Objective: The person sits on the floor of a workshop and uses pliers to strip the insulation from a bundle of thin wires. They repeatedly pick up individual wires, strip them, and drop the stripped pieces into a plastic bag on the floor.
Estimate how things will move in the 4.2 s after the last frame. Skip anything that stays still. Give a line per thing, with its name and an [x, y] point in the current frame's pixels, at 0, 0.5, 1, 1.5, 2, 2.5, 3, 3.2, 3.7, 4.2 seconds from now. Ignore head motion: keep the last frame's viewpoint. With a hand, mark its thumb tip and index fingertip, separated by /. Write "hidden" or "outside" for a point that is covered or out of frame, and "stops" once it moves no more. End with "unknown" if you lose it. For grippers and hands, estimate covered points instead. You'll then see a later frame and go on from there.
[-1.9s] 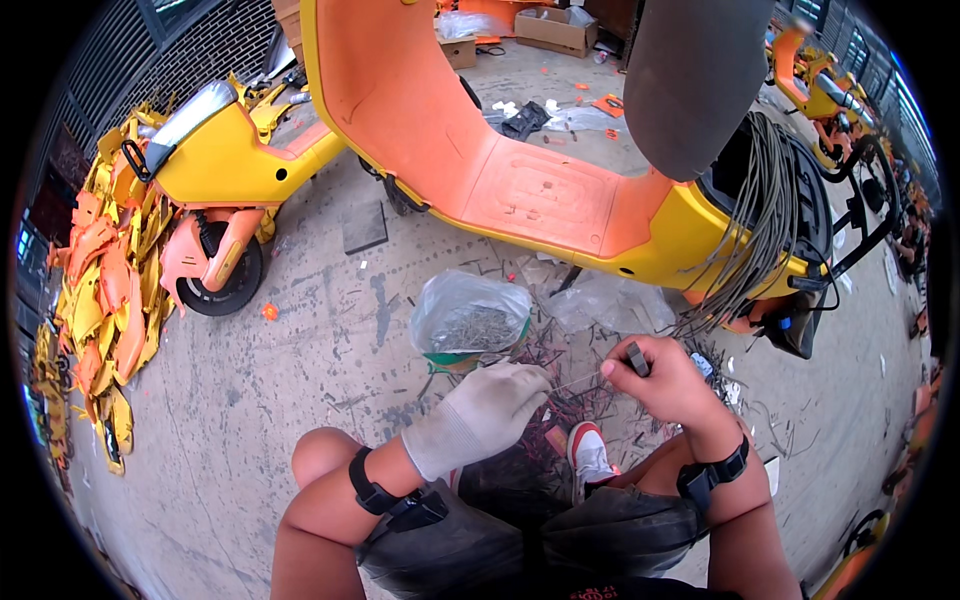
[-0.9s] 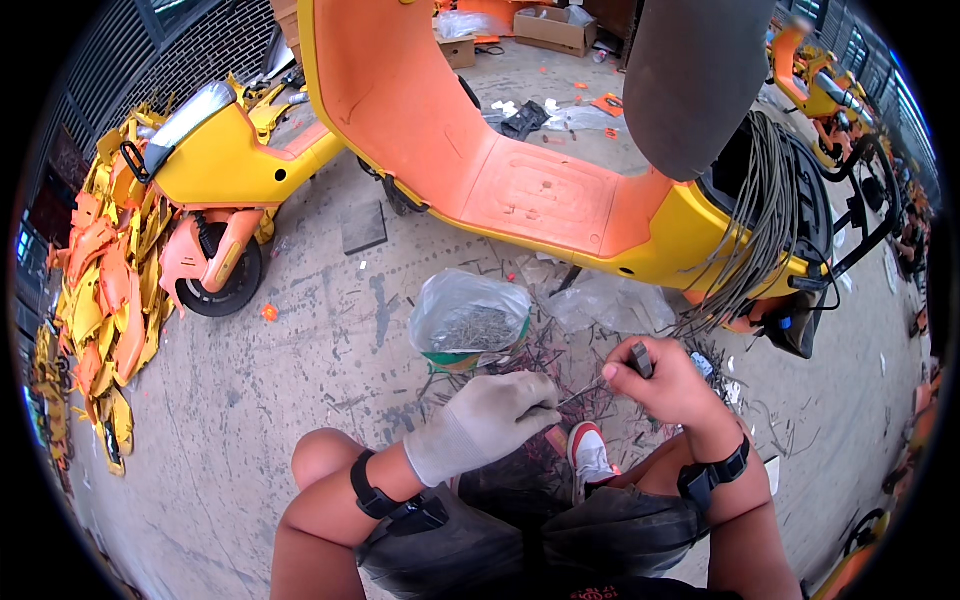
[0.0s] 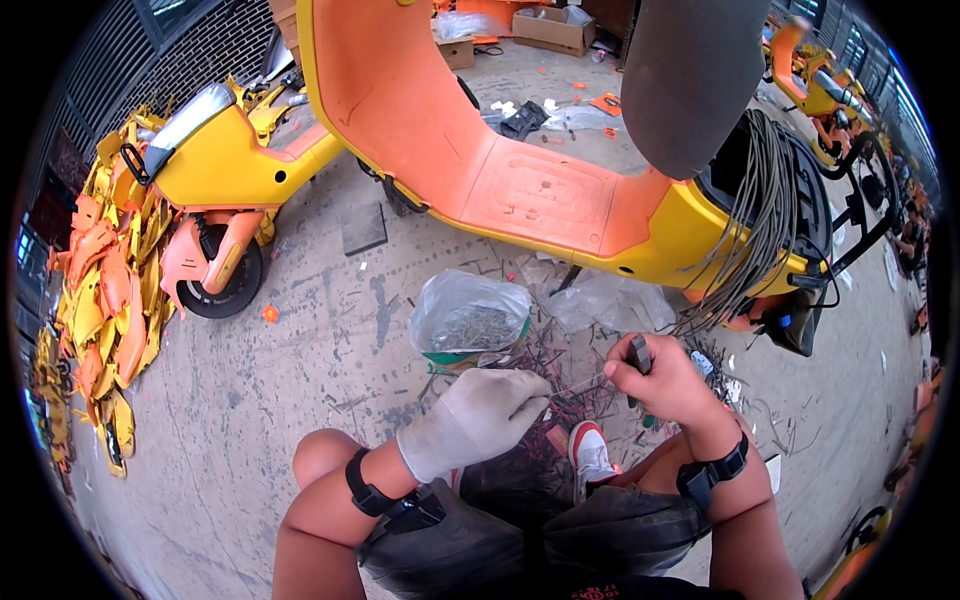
green and yellow pliers: [641, 358] [646, 355] [650, 354] [649, 351] [644, 352] [591, 336] [580, 351] [572, 376] stops
thin wire piece: [576, 388] [579, 381] [582, 374] [581, 386] [552, 324] [523, 303] [509, 279] [538, 319] [552, 344] [551, 350]
left hand: [544, 405]/[544, 393] [541, 400]/[540, 390] [548, 402]/[544, 388] [545, 402]/[542, 388] [542, 362]/[546, 366] [535, 375]/[529, 347] [498, 327]/[504, 328] [528, 345]/[532, 341] [542, 365]/[540, 361] [542, 364]/[541, 369]
right hand: [608, 370]/[613, 374] [614, 365]/[620, 368] [616, 362]/[621, 368] [616, 359]/[622, 365] [665, 284]/[656, 311] [561, 354]/[557, 314] [575, 386]/[547, 328] [564, 404]/[541, 357] [567, 407]/[549, 358] [556, 397]/[554, 376]

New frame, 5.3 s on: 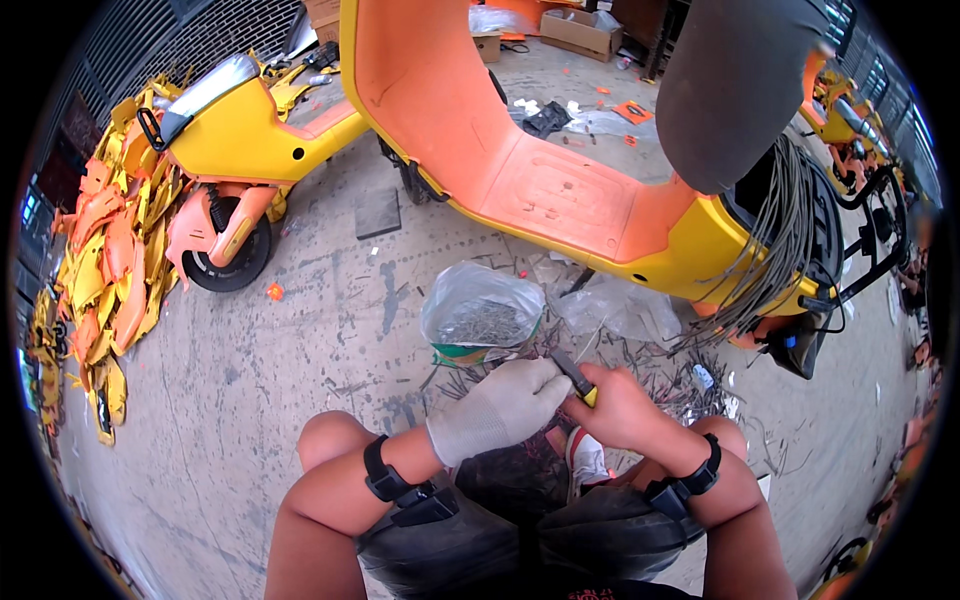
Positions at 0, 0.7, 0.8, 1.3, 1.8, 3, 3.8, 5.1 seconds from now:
green and yellow pliers: [585, 391] [602, 403] [603, 405] [600, 403] [588, 395] [600, 378] [599, 379] [598, 394]
thin wire piece: [585, 349] [581, 404] [581, 406] [585, 405] [567, 369] [565, 361] [572, 362] hidden
left hand: [565, 387]/[557, 388] [575, 389]/[571, 409] [578, 391]/[569, 413] [583, 388]/[582, 401] [561, 354]/[551, 349] [560, 338]/[562, 347] [569, 344]/[567, 351] [481, 254]/[462, 270]
right hand: [562, 400]/[573, 384] [568, 420]/[574, 425] [568, 420]/[576, 427] [567, 414]/[574, 422] [580, 401]/[594, 383] [578, 370]/[577, 370] [574, 381]/[583, 374] [562, 406]/[574, 395]

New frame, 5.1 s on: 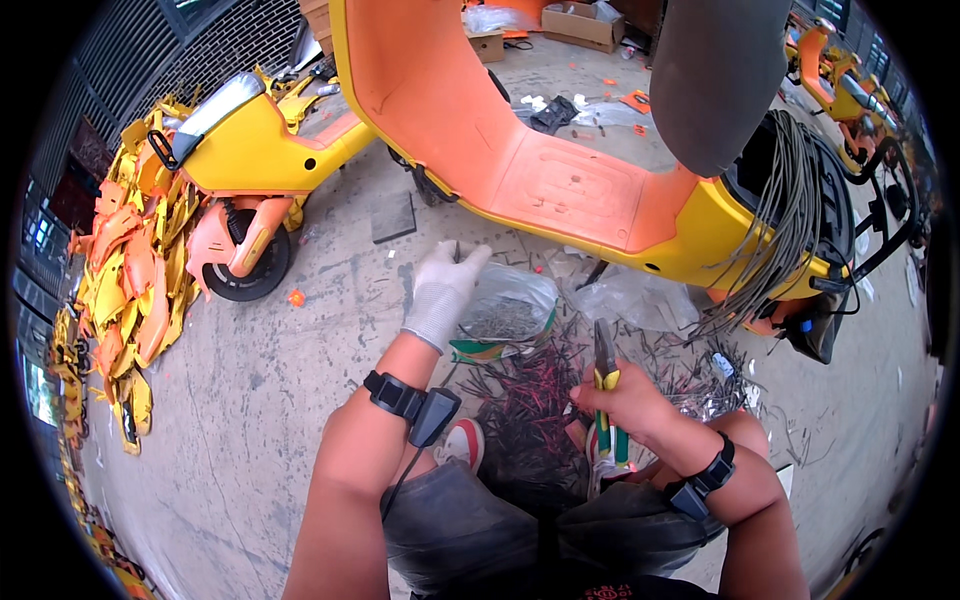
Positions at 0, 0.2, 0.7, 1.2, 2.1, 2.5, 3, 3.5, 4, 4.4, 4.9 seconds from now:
green and yellow pliers: [607, 384] [612, 374] [627, 345] [610, 361] [599, 327] [569, 332] [593, 392] [626, 313] [625, 332] [637, 323] [669, 349]
short gray wire: hidden hidden hidden hidden [580, 245] [562, 249] [574, 214] [562, 217] [519, 247] [493, 295] [599, 251]
left hand: [487, 250]/[471, 266] [496, 261]/[479, 275] [551, 323]/[538, 326] [595, 397]/[585, 379] [555, 293]/[564, 301] [542, 289]/[555, 304] [556, 248]/[561, 255] [544, 252]/[553, 266] [503, 276]/[509, 286] [486, 328]/[496, 333] [565, 290]/[573, 302]
right hand: [572, 397]/[584, 386] [576, 386]/[590, 377] [615, 354]/[619, 328] [576, 370]/[580, 343] [574, 326]/[574, 299] [542, 322]/[545, 300] [561, 388]/[576, 350] [590, 308]/[607, 267] [623, 298]/[633, 290] [638, 284]/[642, 275] [650, 353]/[640, 313]

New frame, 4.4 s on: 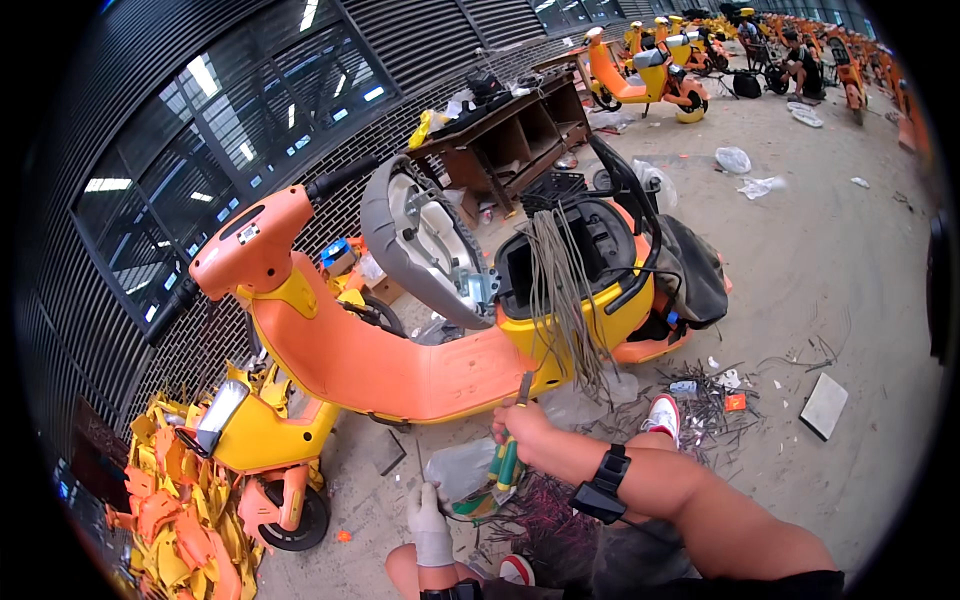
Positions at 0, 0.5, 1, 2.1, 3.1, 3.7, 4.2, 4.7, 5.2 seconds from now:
green and yellow pliers: [513, 432] [515, 436] [487, 452] [516, 477] [512, 484] [508, 481] [494, 487] [470, 487] [487, 482]
short gray wire: [420, 463] [442, 414] [457, 454] [479, 462] [484, 476] [475, 468] [463, 469] [448, 468] [458, 469]
left hand: [425, 482]/[436, 483] [433, 442]/[447, 445] [466, 475]/[472, 473] [461, 482]/[472, 484] [477, 486]/[488, 488] [469, 476]/[482, 481] [458, 469]/[468, 476] [442, 477]/[451, 484] [457, 483]/[460, 492]
right hand: [492, 412]/[498, 404] [494, 446]/[488, 428] [476, 464]/[475, 427] [526, 495]/[505, 465] [521, 497]/[500, 472] [503, 495]/[504, 476] [494, 502]/[483, 474] [477, 502]/[475, 482] [495, 494]/[489, 479]

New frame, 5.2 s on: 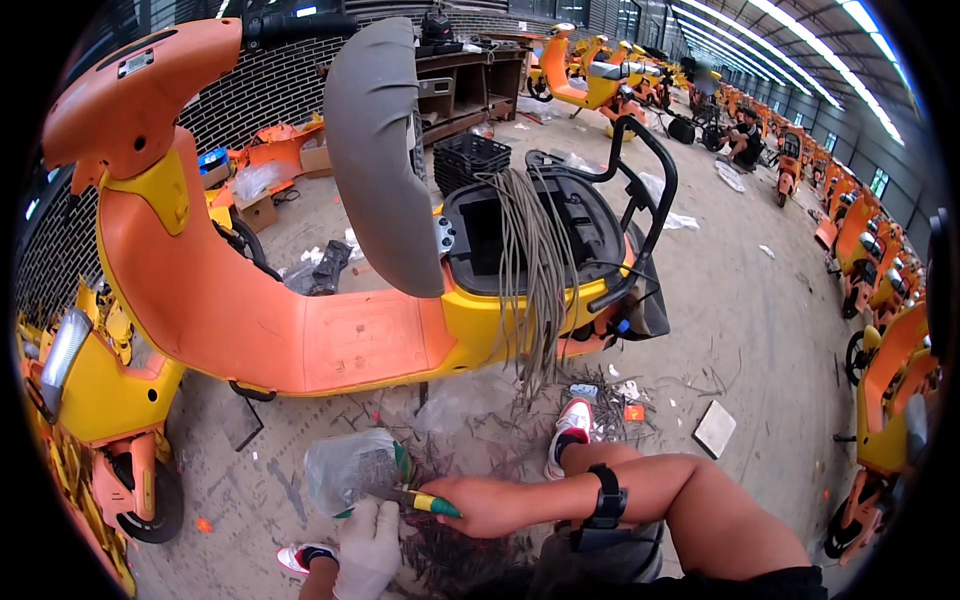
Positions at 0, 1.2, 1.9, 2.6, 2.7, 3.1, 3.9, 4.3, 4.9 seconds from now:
green and yellow pliers: [423, 502] [435, 517] [446, 513] [445, 478] [442, 477] [444, 472] [459, 476] stops
short gray wire: [382, 486] [404, 501] [415, 500] [417, 476] [415, 474] [414, 464] [421, 468] stops
left hand: [387, 507]/[390, 518] [409, 539]/[406, 530] [415, 527]/[414, 523] [415, 502]/[406, 486] [412, 500]/[404, 486] [414, 498]/[404, 480] [416, 499]/[407, 484] [419, 504]/[410, 489] [408, 491]/[411, 490]
right hand: [438, 519]/[422, 497] [456, 524]/[425, 507] [451, 528]/[445, 508] [440, 498]/[443, 476] [439, 498]/[441, 477] [444, 493]/[446, 473] [452, 503]/[445, 468] [455, 503]/[444, 469] [450, 507]/[446, 478]

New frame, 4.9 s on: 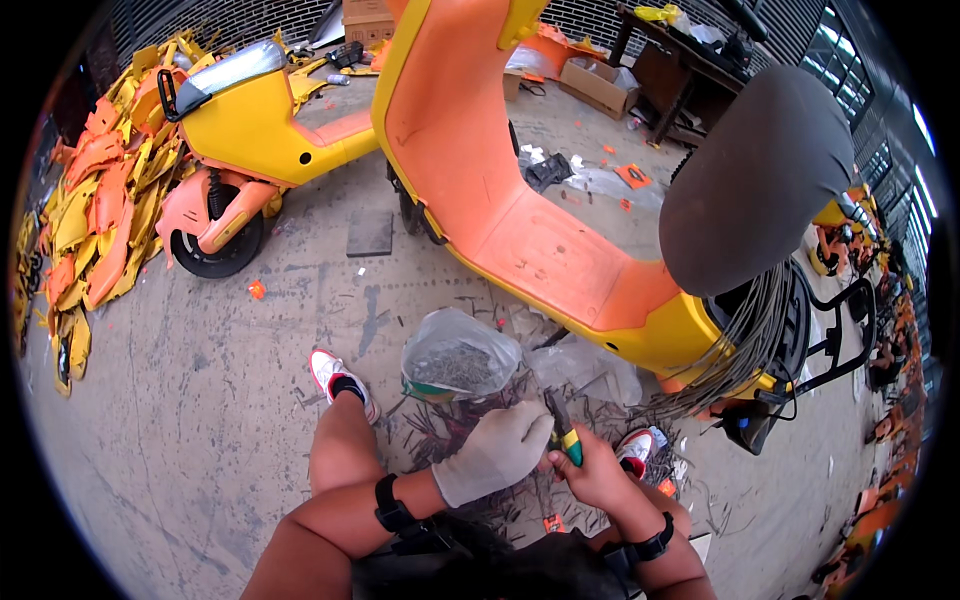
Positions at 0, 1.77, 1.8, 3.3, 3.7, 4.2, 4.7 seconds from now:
green and yellow pliers: [569, 438] [570, 433] [573, 430] [582, 452] [584, 444] [584, 437] [602, 442]
short gray wire: [555, 412] [553, 388] [556, 387] [565, 442] [562, 441] [557, 440] [583, 425]
left hand: [546, 426]/[545, 426] [541, 404]/[548, 410] [544, 407]/[550, 412] [557, 463]/[563, 460] [555, 460]/[558, 458] [549, 455]/[548, 459] [550, 433]/[553, 441]
right hand: [545, 458]/[556, 431] [557, 437]/[546, 424] [563, 432]/[551, 421] [570, 422]/[553, 427] [565, 429]/[549, 436] [562, 427]/[548, 435] [571, 435]/[571, 422]

